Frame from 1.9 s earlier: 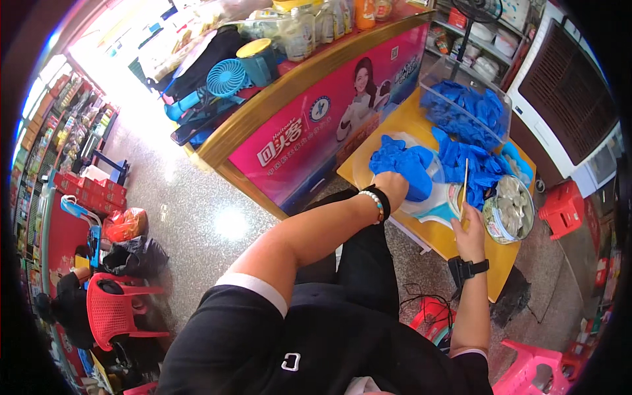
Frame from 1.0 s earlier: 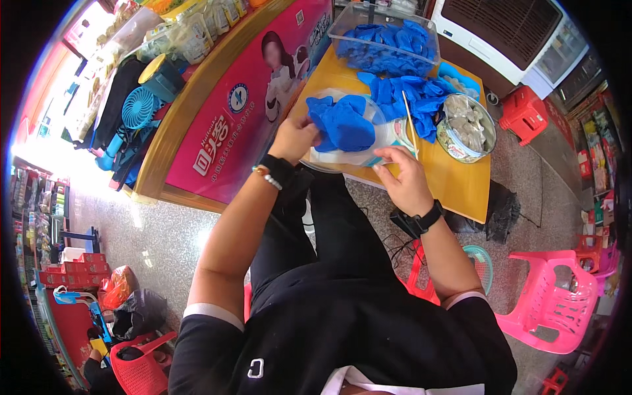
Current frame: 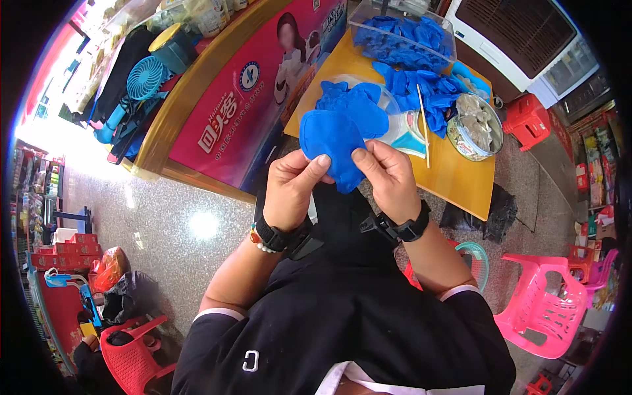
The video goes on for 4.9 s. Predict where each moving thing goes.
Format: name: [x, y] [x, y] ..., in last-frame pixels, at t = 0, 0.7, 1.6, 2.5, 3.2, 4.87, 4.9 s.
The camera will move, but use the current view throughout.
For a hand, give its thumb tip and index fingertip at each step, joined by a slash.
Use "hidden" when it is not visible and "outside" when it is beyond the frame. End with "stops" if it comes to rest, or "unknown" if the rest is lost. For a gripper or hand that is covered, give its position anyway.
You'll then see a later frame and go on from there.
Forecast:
blue fabric piece: [332, 146] [349, 163] [353, 167] [337, 173] [323, 179] [329, 185] [329, 183]
left hand: [325, 157]/[332, 159] [322, 176]/[331, 165] [315, 171]/[334, 163] [323, 176]/[320, 164] [321, 169]/[321, 157] [327, 170]/[325, 157] [328, 172]/[328, 159]
right hand: [351, 154]/[352, 162] [356, 167]/[361, 172] [361, 167]/[354, 161] [347, 172]/[341, 166] [327, 188]/[329, 179] [340, 169]/[346, 170] [343, 164]/[349, 166]

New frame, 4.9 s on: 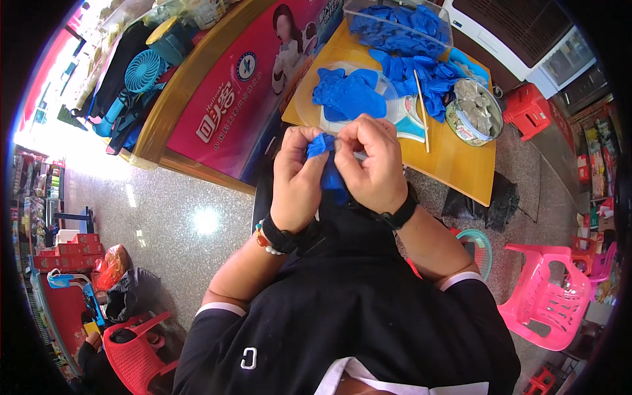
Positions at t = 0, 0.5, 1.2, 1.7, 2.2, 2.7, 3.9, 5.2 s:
blue fabric piece: [327, 164] [338, 154] [343, 173] [333, 171] [328, 168] [322, 164] [332, 157] [347, 163]
left hand: [326, 153]/[325, 141] [319, 137]/[339, 136] [340, 155]/[339, 138] [320, 154]/[320, 161] [323, 143]/[324, 146] [306, 142]/[328, 145] [330, 154]/[333, 150] [342, 173]/[339, 166]
right hand: [340, 145]/[346, 146] [349, 140]/[351, 132] [345, 149]/[344, 147] [350, 143]/[351, 142] [351, 140]/[352, 141] [346, 150]/[345, 130] [346, 160]/[351, 158] [353, 147]/[355, 143]

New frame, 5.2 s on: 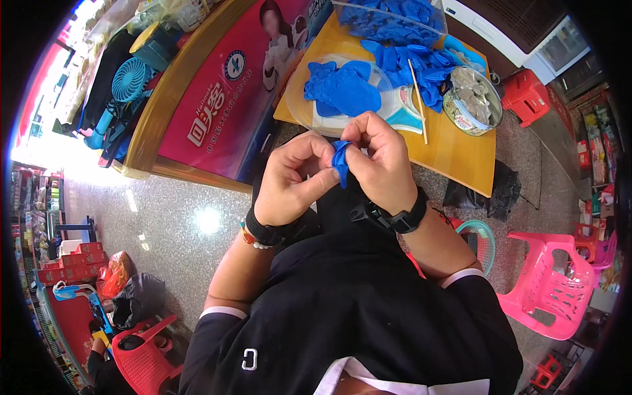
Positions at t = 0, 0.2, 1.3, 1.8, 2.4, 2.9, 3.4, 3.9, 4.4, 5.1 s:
blue fabric piece: [341, 161] [323, 149] [307, 152] [289, 152] [306, 158] [315, 157] [333, 148] [344, 169] [311, 130] [294, 131]
left hand: [336, 172]/[332, 165] [316, 146]/[310, 145] [310, 139]/[306, 131] [288, 131]/[281, 124] [309, 142]/[302, 130] [318, 140]/[309, 134] [323, 145]/[313, 139] [361, 209]/[356, 208] [324, 156]/[335, 163] [313, 153]/[331, 147]
right hand: [346, 144]/[348, 140] [331, 160]/[338, 156] [322, 172]/[334, 164] [319, 179]/[324, 179] [317, 159]/[333, 163] [322, 155]/[336, 158] [337, 127]/[348, 141] [346, 136]/[354, 152] [348, 145]/[337, 146] [330, 148]/[333, 156]

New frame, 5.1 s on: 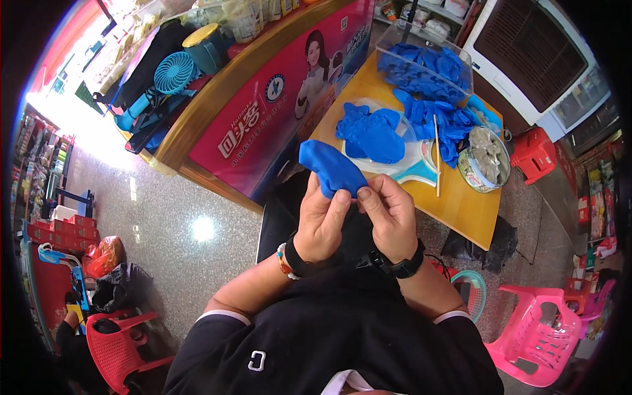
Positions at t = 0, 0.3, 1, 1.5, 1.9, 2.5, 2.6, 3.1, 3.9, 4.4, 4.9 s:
blue fabric piece: [332, 169] [337, 163] [338, 192] [331, 196] [340, 197] [372, 198] [377, 197] [395, 183] [393, 177] [394, 180] [389, 182]
left hand: [346, 192]/[362, 190] [340, 186]/[343, 159] [330, 199]/[332, 150] [302, 173]/[351, 157] [323, 194]/[354, 168] [286, 289]/[288, 293] [279, 293]/[280, 291] [270, 289]/[271, 288] [261, 284]/[262, 285] [268, 291]/[268, 290] [268, 294]/[269, 293]
right hand: [360, 190]/[360, 197] [361, 191]/[363, 196] [351, 200]/[360, 199] [346, 207]/[357, 207] [361, 193]/[368, 192] [393, 186]/[392, 188] [399, 184]/[398, 189] [416, 173]/[412, 174] [412, 171]/[410, 169] [412, 173]/[409, 171] [408, 172]/[406, 174]

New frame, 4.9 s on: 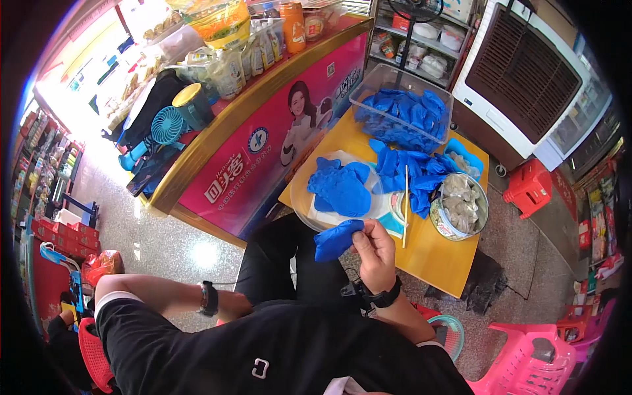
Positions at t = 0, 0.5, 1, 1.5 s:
blue fabric piece: [337, 240] [304, 238] [293, 233] [273, 207]
wooden chopstick: [406, 205] [406, 205] [406, 193] [416, 190]
left hand: [242, 323]/[244, 322] [272, 215]/[299, 233] [286, 219]/[298, 219] [260, 198]/[272, 196]
right hand: [356, 232]/[355, 233] [331, 221]/[320, 220] [388, 204]/[395, 200] [412, 212]/[414, 212]

